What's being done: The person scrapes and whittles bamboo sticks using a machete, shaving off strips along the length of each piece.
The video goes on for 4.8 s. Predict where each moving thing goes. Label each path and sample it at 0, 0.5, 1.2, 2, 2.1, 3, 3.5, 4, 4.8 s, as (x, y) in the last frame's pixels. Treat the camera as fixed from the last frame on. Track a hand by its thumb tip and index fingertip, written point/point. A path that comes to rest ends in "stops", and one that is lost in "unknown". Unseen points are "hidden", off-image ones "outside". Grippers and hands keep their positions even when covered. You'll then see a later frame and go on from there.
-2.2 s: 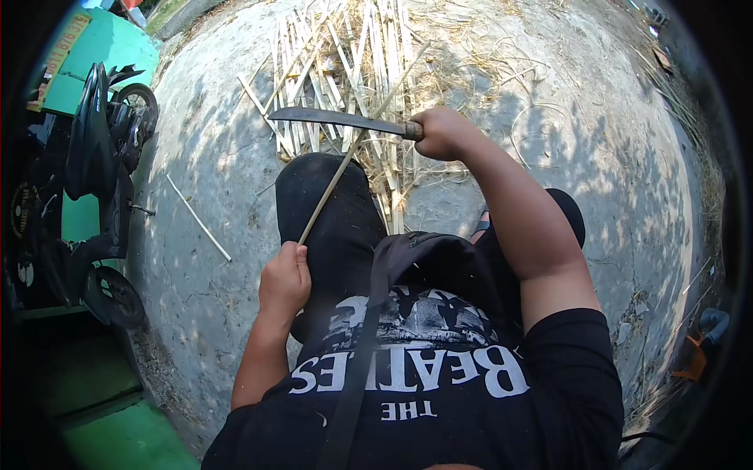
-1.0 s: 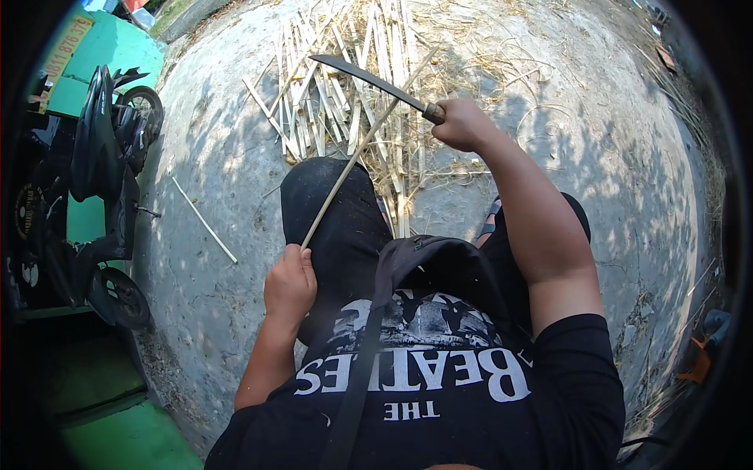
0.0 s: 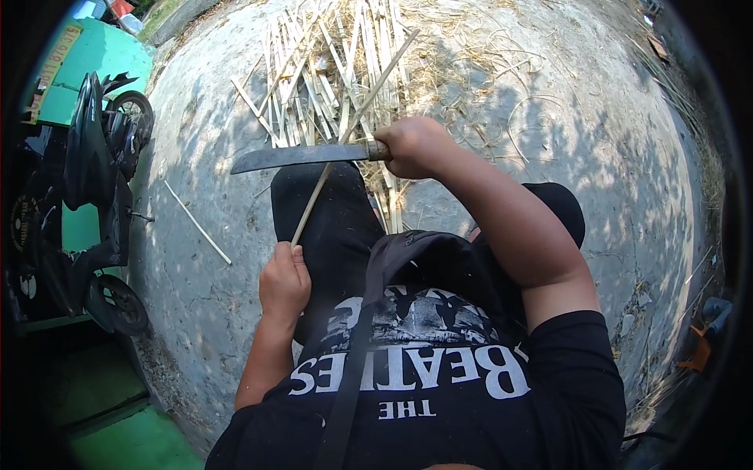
machete: (318, 154) (317, 160) (339, 104) (333, 131) (325, 172) (370, 80) (377, 75) (359, 80) (411, 76)
thin bamboo strip: (344, 139) (346, 140) (350, 140) (342, 146) (344, 148) (329, 153) (329, 161) (324, 162) (322, 147)
left hand: (298, 248)/(293, 256) (297, 245)/(293, 251) (293, 247)/(289, 254) (288, 256)/(290, 266) (290, 255)/(291, 266) (269, 272)/(272, 282) (265, 274)/(266, 285) (261, 281)/(263, 290) (274, 266)/(288, 285)
right hand: (394, 156)/(391, 151) (391, 153)/(390, 148) (414, 121)/(414, 116) (411, 140)/(408, 135) (397, 156)/(395, 151) (441, 113)/(439, 109) (444, 106)/(443, 101) (433, 106)/(434, 103) (437, 116)/(452, 120)

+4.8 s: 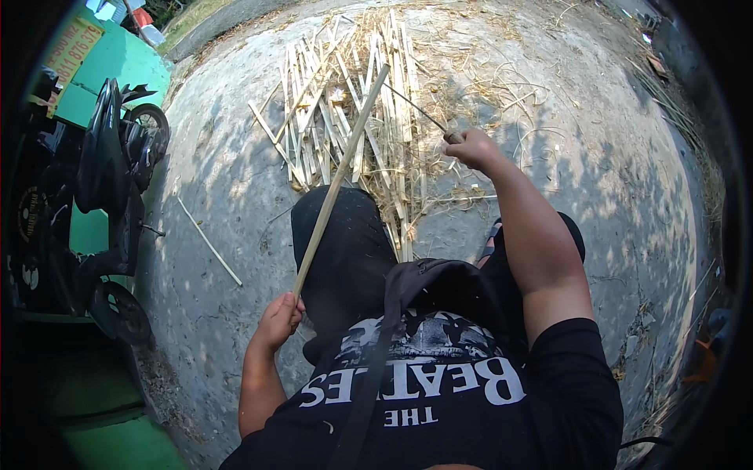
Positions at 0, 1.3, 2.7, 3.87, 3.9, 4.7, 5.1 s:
machete: (421, 112) (410, 120) (355, 161) (388, 124) (382, 128) (346, 185) (336, 193)
thin bamboo strip: (338, 179) (337, 227) (356, 191) (357, 195) (355, 196) (345, 197) (344, 198)
left hand: (288, 290)/(301, 309) (317, 257)/(309, 270) (315, 256)/(307, 273) (311, 260)/(302, 275) (311, 260)/(303, 275) (313, 255)/(305, 272) (316, 255)/(308, 270)
right hand: (446, 151)/(459, 154) (466, 158)/(465, 148) (423, 183)/(423, 175) (437, 168)/(438, 161) (438, 166)/(439, 159) (414, 190)/(415, 183) (410, 192)/(411, 185)

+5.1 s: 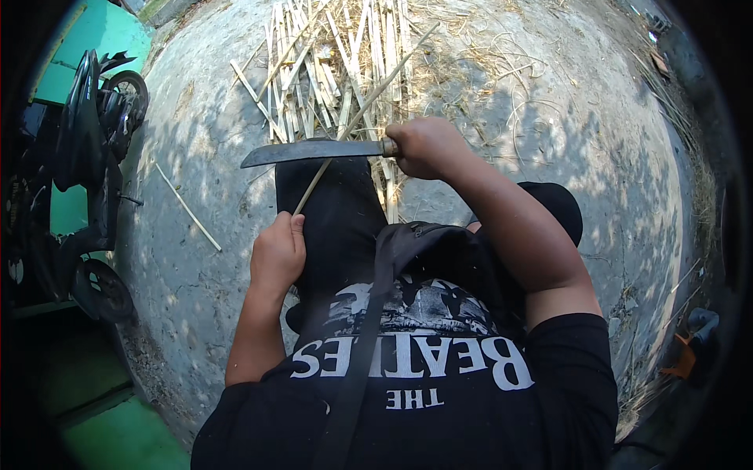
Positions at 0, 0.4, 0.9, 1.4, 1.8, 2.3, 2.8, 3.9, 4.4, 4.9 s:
machete: (324, 149) (323, 136) (320, 149) (325, 138) (317, 153) (332, 130) (343, 116) (340, 104) (325, 116) (329, 111)
right hand: (403, 151)/(405, 144) (403, 151)/(404, 143) (402, 154)/(399, 143) (404, 144)/(404, 137) (398, 154)/(392, 146) (409, 146)/(407, 139) (412, 133)/(411, 128) (410, 137)/(410, 128) (403, 138)/(403, 132) (406, 137)/(408, 129)

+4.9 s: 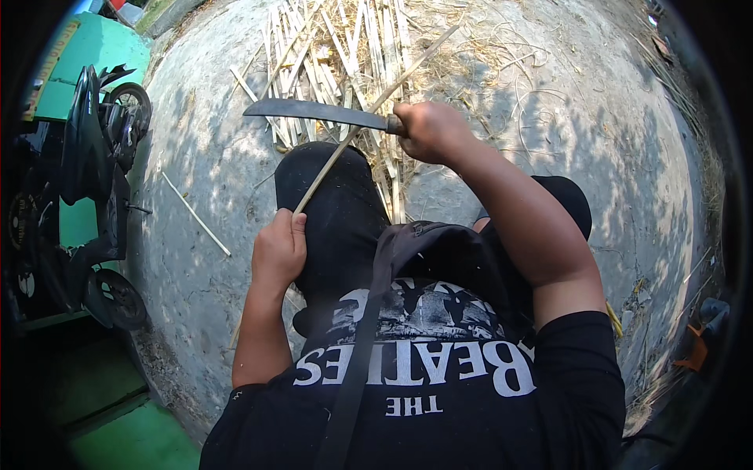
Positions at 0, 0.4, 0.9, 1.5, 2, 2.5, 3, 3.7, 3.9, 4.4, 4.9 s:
machete: (327, 113) (351, 93) (321, 117) (336, 113) (346, 125) (362, 92) (334, 129) (332, 129) (334, 126) (324, 141) (322, 142)
left hand: (302, 214)/(292, 228) (302, 214)/(290, 228) (298, 210)/(290, 227) (299, 212)/(289, 229) (295, 244)/(289, 260) (300, 232)/(294, 250) (300, 228)/(294, 245) (303, 229)/(296, 246) (304, 228)/(296, 244) (302, 228)/(294, 244) (306, 221)/(297, 236)
right hand: (407, 134)/(409, 126) (421, 124)/(420, 118) (401, 137)/(403, 131) (416, 130)/(412, 124) (427, 141)/(424, 133) (431, 126)/(429, 121) (415, 146)/(410, 139) (413, 140)/(411, 135) (414, 140)/(411, 134) (406, 144)/(402, 140) (402, 139)/(399, 134)

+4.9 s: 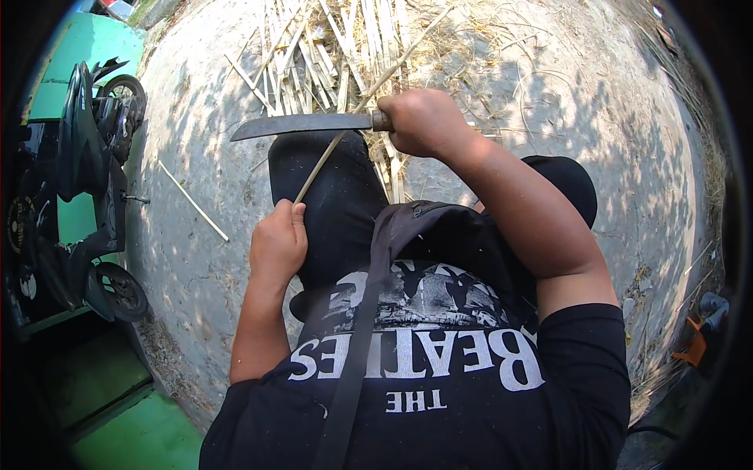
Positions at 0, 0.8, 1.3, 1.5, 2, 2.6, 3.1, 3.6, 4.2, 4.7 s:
machete: (315, 122) (325, 95) (314, 122) (351, 84) (353, 80) (384, 32) (388, 27) (337, 108) (326, 104) (328, 106)
thin bamboo strip: (340, 135) (339, 125) (336, 130) (345, 124) (350, 114) (340, 111) (341, 114) (351, 125) (344, 118) (349, 114)
left hand: (300, 204)/(291, 219) (297, 203)/(289, 221) (299, 203)/(291, 220) (303, 198)/(295, 216) (296, 205)/(288, 221) (277, 230)/(273, 243) (279, 230)/(276, 242) (292, 228)/(287, 242) (293, 227)/(289, 242) (296, 221)/(291, 237)
right hand: (398, 117)/(395, 112) (404, 106)/(404, 104) (393, 117)/(397, 111) (424, 87)/(428, 86) (429, 92)/(433, 89) (447, 78)/(445, 70) (446, 78)/(445, 74) (420, 112)/(422, 108) (405, 107)/(407, 106) (404, 111)/(406, 107)

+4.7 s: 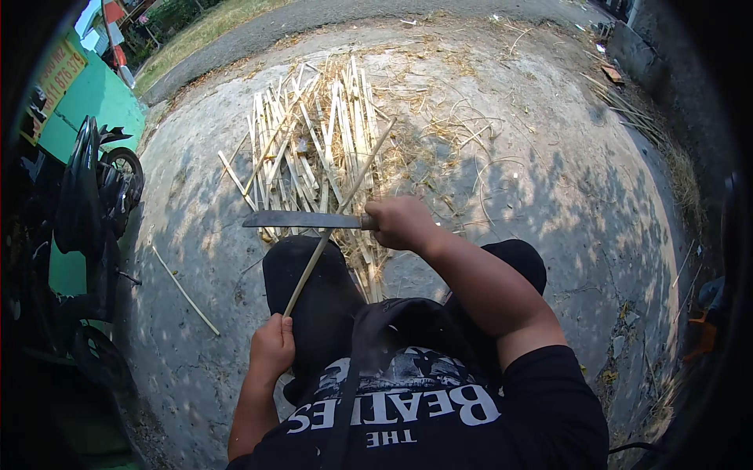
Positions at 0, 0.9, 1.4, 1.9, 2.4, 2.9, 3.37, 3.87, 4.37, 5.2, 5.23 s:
machete: (313, 220) (329, 196) (333, 197) (331, 202) (320, 255) (312, 258) (317, 224) (321, 198) (347, 156) (316, 245) (316, 249)
thin bamboo strip: (331, 227) (336, 222) (338, 225) (335, 226) (338, 230) (336, 228) (332, 238) (321, 236) (316, 231) (330, 234) (328, 234)
left hand: (288, 317)/(283, 330) (292, 313)/(287, 324) (292, 312)/(287, 325) (289, 319)/(285, 330) (286, 323)/(281, 332) (281, 324)/(278, 335) (269, 336)/(267, 347) (261, 341)/(259, 352) stops
right hand: (375, 222)/(376, 219) (390, 207)/(392, 203) (391, 202)/(394, 200) (388, 199)/(395, 196) (376, 223)/(378, 221) (374, 232)/(379, 230) (386, 214)/(386, 210) (387, 207)/(389, 204) (406, 189)/(407, 185) (376, 222)/(381, 218) (378, 218)/(384, 214)

